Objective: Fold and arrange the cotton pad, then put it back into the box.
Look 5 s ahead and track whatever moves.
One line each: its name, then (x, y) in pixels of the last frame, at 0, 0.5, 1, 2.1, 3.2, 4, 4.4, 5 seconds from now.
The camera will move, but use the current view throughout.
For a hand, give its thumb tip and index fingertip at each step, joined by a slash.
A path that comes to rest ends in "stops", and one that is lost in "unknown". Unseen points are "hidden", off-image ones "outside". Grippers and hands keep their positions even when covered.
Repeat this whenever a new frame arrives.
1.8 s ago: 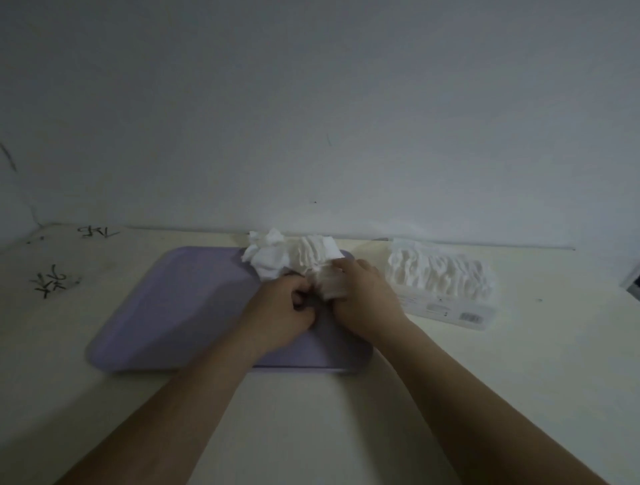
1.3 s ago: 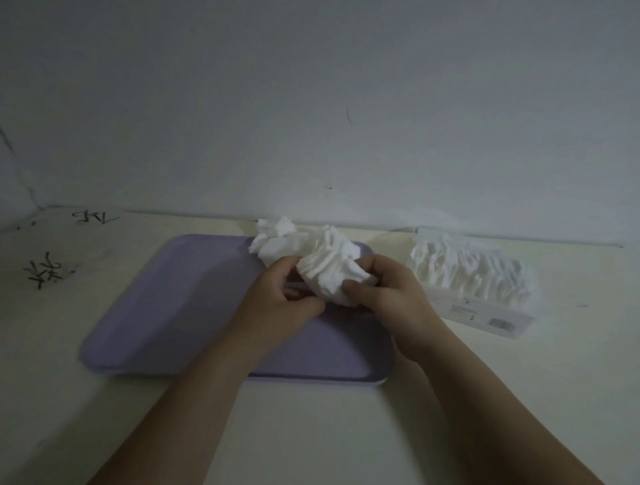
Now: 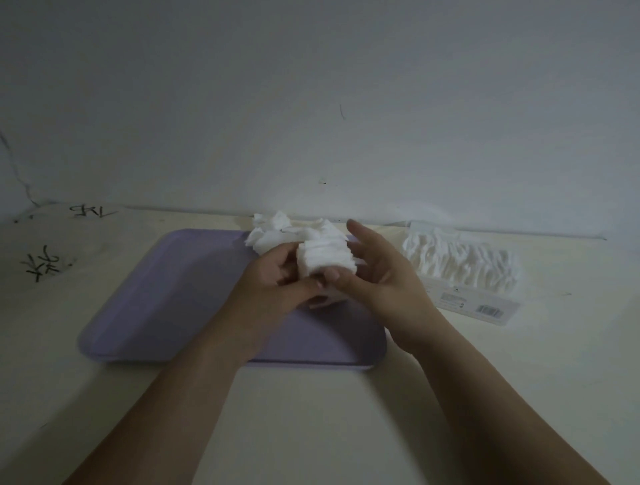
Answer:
stack of white cotton pads: (326, 260) (334, 261) (335, 272) (328, 275) (327, 264) (336, 259) (336, 265) (341, 258)
left hand: (324, 284)/(326, 251) (332, 283)/(332, 260) (340, 296)/(337, 265) (304, 254)/(311, 261) (307, 251)/(305, 257) (334, 277)/(332, 255) (336, 286)/(335, 260) (325, 272)/(322, 238)
right hand: (329, 276)/(342, 232) (337, 290)/(327, 247) (353, 249)/(339, 258) (333, 295)/(321, 261) (333, 272)/(322, 265) (345, 290)/(334, 243) (343, 290)/(333, 242) (343, 283)/(338, 240)

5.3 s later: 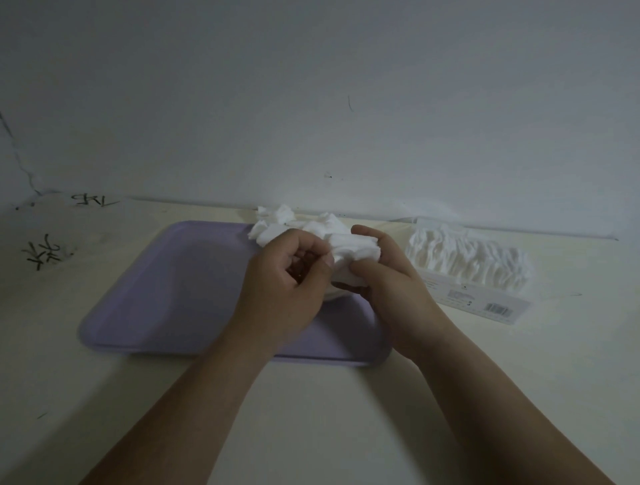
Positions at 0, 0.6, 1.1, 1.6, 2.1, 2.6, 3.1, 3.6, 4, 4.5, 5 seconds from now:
stack of white cotton pads: (352, 255) (346, 263) (347, 263) (345, 261) (342, 254) (336, 265) (343, 263) (338, 262) (338, 257) (337, 271) (377, 234)
left hand: (327, 258)/(327, 255) (318, 257)/(320, 247) (325, 263)/(327, 260) (319, 258)/(327, 256) (302, 234)/(288, 219) (328, 264)/(319, 258) (328, 263)/(312, 260) (331, 269)/(319, 261) (344, 278)/(336, 253) (345, 293)/(336, 270) (377, 251)/(373, 246)
right hand: (349, 268)/(348, 235) (350, 276)/(339, 245) (348, 268)/(337, 244) (346, 259)/(339, 244) (367, 243)/(354, 243) (351, 252)/(340, 244) (360, 246)/(341, 243) (343, 278)/(335, 242) (352, 286)/(343, 227) (353, 302)/(335, 237) (384, 255)/(369, 233)

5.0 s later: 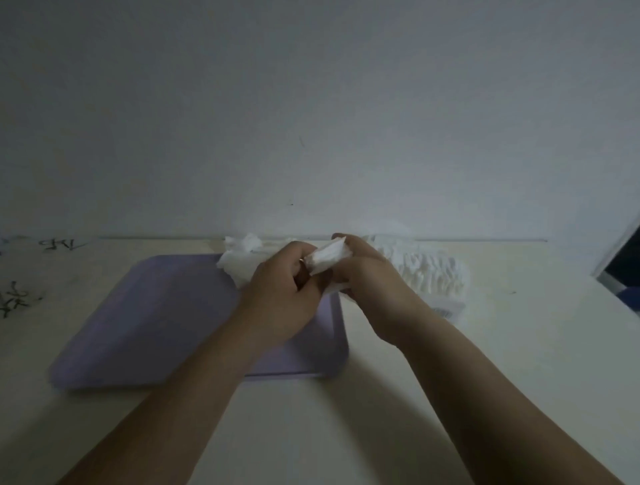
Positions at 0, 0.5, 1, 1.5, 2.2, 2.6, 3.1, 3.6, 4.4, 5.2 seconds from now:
stack of white cotton pads: (327, 256) (414, 252) hidden hidden hidden hidden hidden hidden hidden hidden
clear plastic box of cotton pads: (413, 282) (428, 287) (424, 292) (418, 292) (425, 284) stops
left hand: (329, 271)/(324, 267) (376, 289)/(381, 289) (394, 295)/(395, 306) (390, 297)/(394, 304) (325, 283)/(330, 285) (279, 279)/(269, 271) (284, 284)/(282, 265) (263, 276)/(276, 271) (265, 272)/(273, 262) (279, 282)/(278, 279)
right hand: (334, 274)/(321, 256) (417, 259)/(412, 267) (392, 290)/(432, 283) (394, 287)/(417, 290) (350, 248)/(350, 260) (303, 275)/(313, 255) (306, 283)/(303, 261) (306, 292)/(297, 278) (313, 276)/(314, 273) (306, 280)/(291, 277)

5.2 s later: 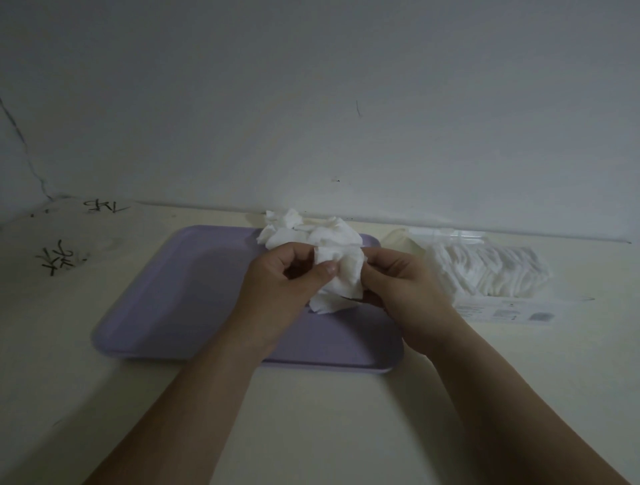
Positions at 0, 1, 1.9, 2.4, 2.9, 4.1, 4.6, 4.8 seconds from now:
stack of white cotton pads: (339, 271) (354, 274) (338, 270) (347, 268) (341, 264) (341, 266) (344, 270) (341, 274)
left hand: (329, 265)/(327, 261) (302, 254)/(311, 250) (340, 263)/(329, 274) (324, 253)/(331, 250) (322, 262)/(323, 261) (318, 260)/(320, 251) (334, 274)/(328, 263) (335, 279)/(325, 264)
right hand: (358, 265)/(340, 260) (352, 275)/(348, 267) (350, 266)/(330, 258) (352, 275)/(344, 244) (353, 270)/(359, 250) (355, 275)/(362, 264) (351, 276)/(343, 259) (352, 277)/(342, 263)

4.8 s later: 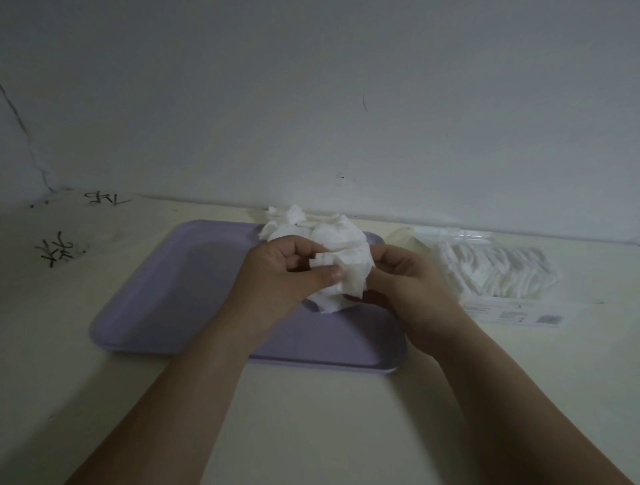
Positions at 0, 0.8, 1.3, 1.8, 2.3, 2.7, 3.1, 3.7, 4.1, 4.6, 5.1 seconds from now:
stack of white cotton pads: (344, 271) (345, 269) (349, 267) (349, 263) (342, 254) (348, 256) (346, 260) (338, 268) (342, 272) (337, 265) (339, 273)
left hand: (337, 276)/(327, 261) (332, 263)/(311, 257) (331, 261)/(326, 264) (332, 259)/(320, 253) (340, 275)/(343, 247) (327, 265)/(352, 254) (346, 264)/(355, 255) (328, 255)/(332, 245) (324, 259)/(328, 254) (313, 236)/(316, 237) (326, 260)/(330, 259)
right hand: (355, 274)/(345, 260) (360, 254)/(344, 259) (359, 257)/(354, 265) (351, 273)/(346, 249) (362, 257)/(361, 234) (365, 255)/(358, 239) (362, 255)/(369, 234) (355, 258)/(333, 261) (347, 267)/(332, 261) (353, 268)/(335, 259) (351, 279)/(336, 261)

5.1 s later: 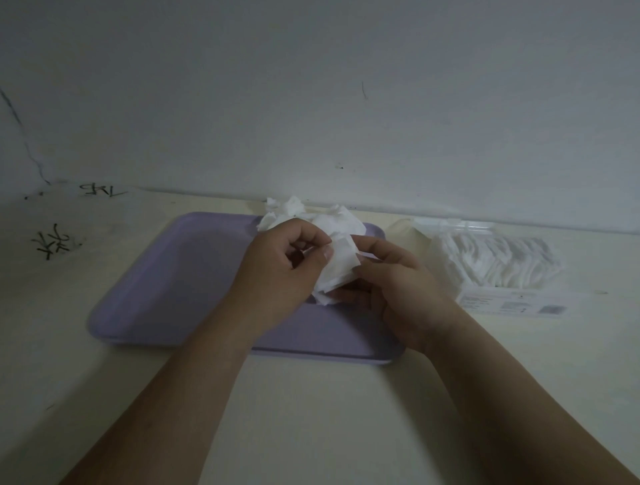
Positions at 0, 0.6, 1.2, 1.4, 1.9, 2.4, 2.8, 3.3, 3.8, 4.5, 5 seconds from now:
stack of white cotton pads: (338, 263) (344, 262) (345, 245) (358, 251) (349, 281) (349, 273) (355, 272) (358, 278) (362, 269) (364, 259) (346, 257)
left hand: (325, 251)/(329, 250) (332, 248)/(317, 229) (346, 261)/(333, 244) (357, 280)/(339, 259) (376, 332)/(368, 236) (367, 315)/(362, 233) (373, 289)/(347, 248) (328, 235)/(305, 253) (332, 240)/(313, 211) (352, 257)/(354, 260) (336, 259)/(328, 263)
right hand: (350, 270)/(335, 252) (351, 258)/(345, 251) (352, 243)/(346, 224) (345, 246)/(348, 224) (336, 278)/(320, 261) (335, 269)/(323, 256) (330, 282)/(323, 273) (334, 278)/(339, 238) (363, 266)/(350, 232) (350, 268)/(357, 234) (351, 260)/(356, 233)

